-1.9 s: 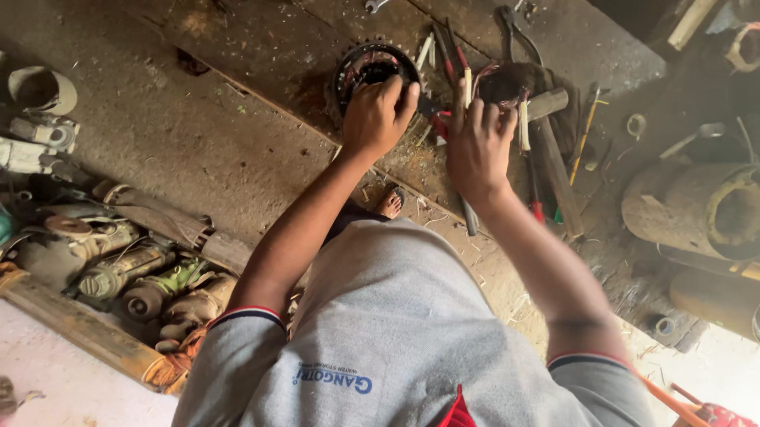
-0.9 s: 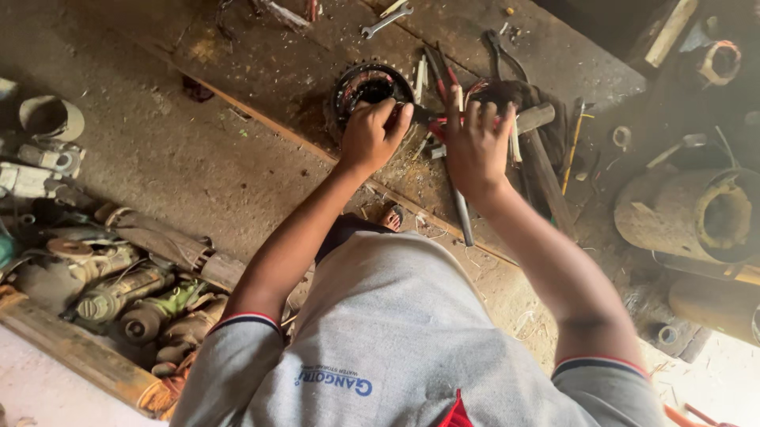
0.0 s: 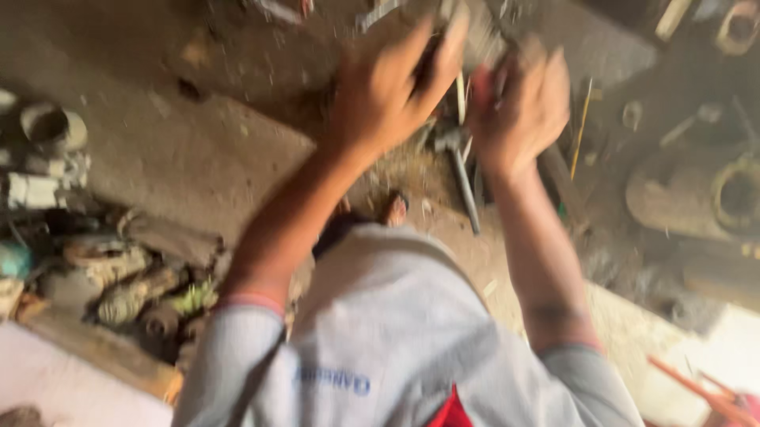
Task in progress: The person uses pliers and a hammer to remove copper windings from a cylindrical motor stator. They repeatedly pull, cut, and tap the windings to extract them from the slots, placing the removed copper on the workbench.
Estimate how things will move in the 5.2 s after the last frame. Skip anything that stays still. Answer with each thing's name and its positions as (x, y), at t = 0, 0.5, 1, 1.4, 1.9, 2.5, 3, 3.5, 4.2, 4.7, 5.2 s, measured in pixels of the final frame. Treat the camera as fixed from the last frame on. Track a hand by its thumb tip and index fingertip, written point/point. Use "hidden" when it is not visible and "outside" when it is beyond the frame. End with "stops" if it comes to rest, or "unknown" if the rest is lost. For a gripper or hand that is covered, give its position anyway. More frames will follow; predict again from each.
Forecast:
cylindrical finned motor stator: (384, 92) (398, 104) (398, 104) (394, 102) (391, 101) (401, 100) (403, 96) (402, 91) (402, 94) (390, 93) (386, 99)
red-handled combination pliers: (481, 85) (550, 186) (529, 198) (518, 174) (518, 174) (518, 174) (518, 174) (518, 174) (518, 174) (518, 174) (521, 192)
red-handled screwdriver: (542, 200) (542, 200) (542, 200) (545, 197) (504, 206) (470, 161) (452, 140) (440, 155) (421, 154) (542, 205) (553, 209)
copper winding bundle with white insulation: (477, 36) (521, 71) (536, 119) (513, 125) stops
copper winding bundle with white insulation: hidden hidden hidden hidden (409, 116) (409, 116) (409, 116) (419, 103) (426, 117) (412, 117) (396, 105)
left hand: (432, 59)/(428, 44) (545, 51)/(508, 43) (508, 139)/(532, 120) (372, 90)/(374, 80) (394, 54)/(389, 40) (408, 46)/(403, 39) (411, 40)/(405, 33) (411, 32)/(409, 30) (410, 32)/(412, 29) (424, 130)/(388, 51) (409, 109)/(386, 62)
right hand: (490, 61)/(516, 45) (550, 196)/(567, 174) (520, 206)/(542, 190) (545, 217)/(560, 211) (516, 231)/(520, 198) (485, 182)/(490, 166) (474, 163)/(479, 154) (445, 188)/(454, 170) (410, 176)/(422, 161) (531, 218)/(543, 216) (521, 198)/(524, 207)

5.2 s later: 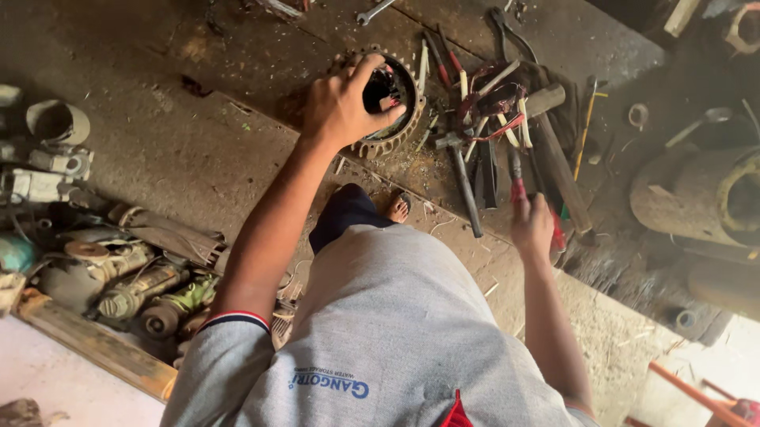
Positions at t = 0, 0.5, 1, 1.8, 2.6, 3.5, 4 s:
red-handled combination pliers: (518, 190) (415, 153) (413, 153) (406, 157) (410, 147) (436, 163) (417, 142)
copper winding bundle with white insulation: (387, 104) (388, 104) (393, 114) (396, 108) (396, 109) (407, 113) (404, 109)
left hand: (399, 108)/(376, 63) (395, 116)/(381, 109) (386, 116)/(384, 114) (382, 111)/(382, 122) (383, 120)/(382, 120) (387, 126)/(382, 113) (384, 119)/(378, 109)
right hand: (518, 196)/(522, 206) (430, 184)/(415, 155) (413, 183)/(409, 166) (428, 191)/(384, 173) (408, 181)/(401, 165) (442, 187)/(443, 149) (439, 163)/(448, 136)

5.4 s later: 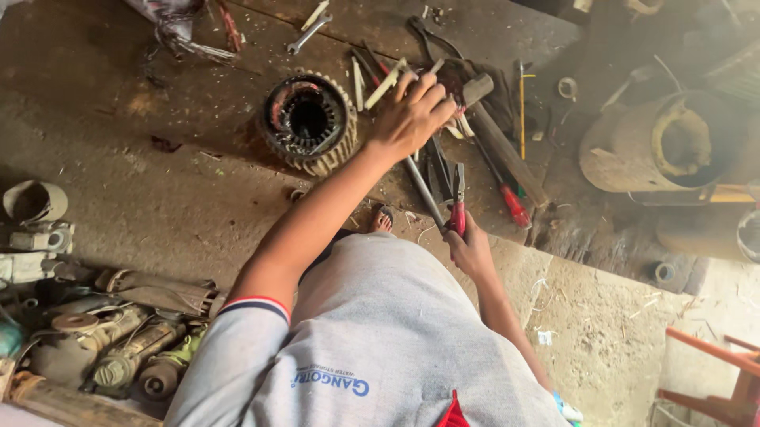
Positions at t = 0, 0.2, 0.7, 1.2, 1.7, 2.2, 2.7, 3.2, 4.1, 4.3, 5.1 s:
cylindrical finned motor stator: (309, 121) (309, 121) (317, 119) (320, 118) (312, 111) (320, 108) (311, 111) (326, 117) (342, 113) stops
red-handled combination pliers: (458, 206) (470, 217) (476, 181) (468, 175) stops
red-handled screwdriver: (501, 184) (501, 184) (501, 184) (501, 179) (501, 202) (483, 176) (453, 170) (395, 170) (434, 147) (410, 175) (423, 125)
left hand: (455, 112)/(446, 104) (446, 104)/(446, 95) (349, 131)/(333, 103) (320, 170)/(297, 138) (369, 130)/(328, 111) (328, 155)/(302, 127) (365, 120)/(329, 101) (310, 55)/(303, 56) (317, 48)/(309, 56) (320, 47)/(313, 54) (324, 41)/(317, 50)
right hand: (447, 230)/(451, 208) (459, 239)/(466, 219) (468, 203)/(486, 178) (499, 201)/(508, 186) (496, 216)/(495, 207) (478, 201)/(486, 175) (452, 213)/(459, 183) (394, 196)/(387, 169) (443, 159)/(436, 141) (382, 190)/(384, 186) (436, 142)/(421, 121)

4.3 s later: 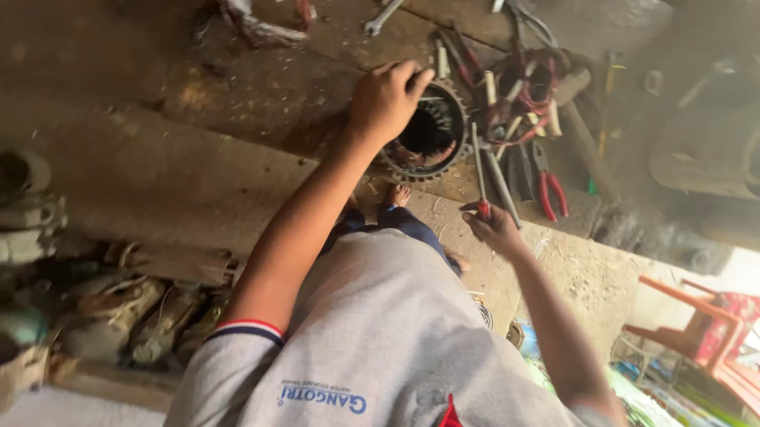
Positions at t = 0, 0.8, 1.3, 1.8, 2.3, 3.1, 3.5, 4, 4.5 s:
cylindrical finned motor stator: (423, 129) (423, 124) (420, 127) (412, 134) (397, 142) (407, 159) (404, 157) (390, 161) (390, 161)
red-handled combination pliers: (547, 183) (547, 183) (547, 183) (547, 183) (547, 183) (501, 211) (473, 204) (447, 188) (453, 197)
red-handled screwdriver: (481, 190) (532, 159) (477, 198) (465, 188) (578, 218) (602, 240) stops
copper winding bundle with white insulation: (430, 154) (430, 154) (439, 151) (437, 153) (439, 165) (442, 191) (442, 191) (422, 178) (422, 183)
left hand: (429, 71)/(413, 73) (433, 64)/(417, 68) (430, 69)/(412, 78) (430, 85)/(414, 82) (482, 163)/(436, 145) (439, 175)/(422, 166) (434, 204)/(418, 194) (517, 244)/(507, 220) (498, 267)/(504, 239)
right hand: (460, 212)/(458, 205) (563, 192)/(544, 164) (474, 217)/(485, 216) (460, 201)/(471, 192) (569, 228)/(591, 222) (516, 247)/(501, 217) (499, 228)/(471, 210) (477, 205)/(454, 207) (474, 209)/(453, 204)

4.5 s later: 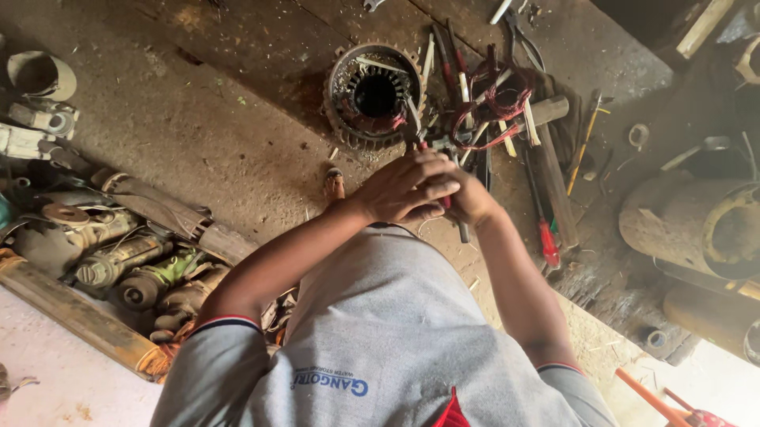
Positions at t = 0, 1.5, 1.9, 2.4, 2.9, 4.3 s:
cylindrical finned motor stator: (373, 97) (383, 87) (387, 88) (386, 101) (416, 101) (417, 80)
red-handled combination pliers: (422, 145) (420, 151) (422, 146) (443, 189) (482, 189) (426, 155)
copper winding bundle with white insulation: (395, 122) (410, 106) (408, 102) (405, 98) (397, 90) (421, 89)
white insulation strip: hidden hidden hidden (434, 102) (462, 57) hidden
left hand: (442, 214)/(454, 185) (420, 125)/(397, 96) (427, 102)/(408, 117) (425, 99)/(403, 114) (457, 4)/(414, 48) (414, 82)/(406, 75)
right hand: (442, 172)/(424, 164) (436, 174)/(430, 178) (430, 176)/(417, 167) (443, 226)/(437, 215) (469, 212)/(471, 196) (443, 194)/(428, 161)

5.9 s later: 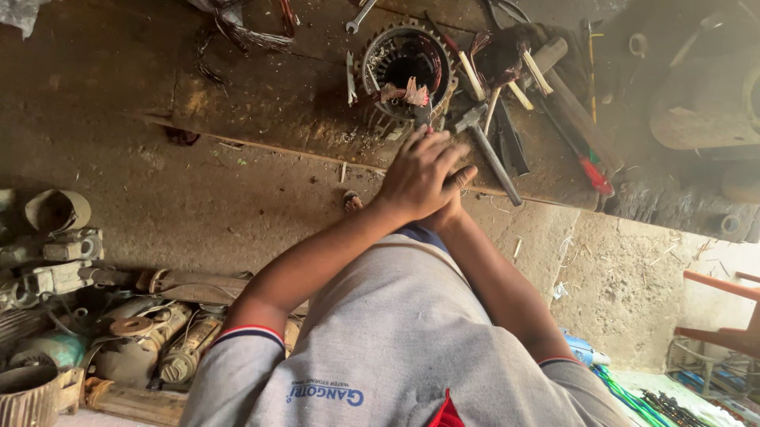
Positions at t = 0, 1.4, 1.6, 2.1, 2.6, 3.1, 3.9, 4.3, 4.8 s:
cylindrical finned motor stator: (404, 76) (404, 76) (404, 76) (404, 76) (404, 76) (354, 86) (355, 120) stops
red-handled combination pliers: (429, 126) (433, 166) (495, 178) (512, 202) (498, 189) (501, 163) (491, 171) stops
red-handled screwdriver: (579, 157) (579, 157) (579, 157) (579, 157) (579, 157) (579, 157) (554, 190) (442, 200) (360, 154)
copper winding bundle with white insulation: (405, 93) (386, 119) (413, 95) (605, 60) (605, 71) stops
left hand: (468, 175)/(460, 155) (379, 143)/(377, 128) (415, 138)/(413, 113) (587, 117)/(613, 77) unknown
right hand: (451, 161)/(418, 148) (446, 193)/(432, 174) (479, 206)/(475, 183) (494, 219)/(488, 204) (494, 205)/(488, 189) (489, 177)/(503, 147) (552, 187)/(561, 178) (486, 189)/(480, 166) (440, 128)/(432, 119)

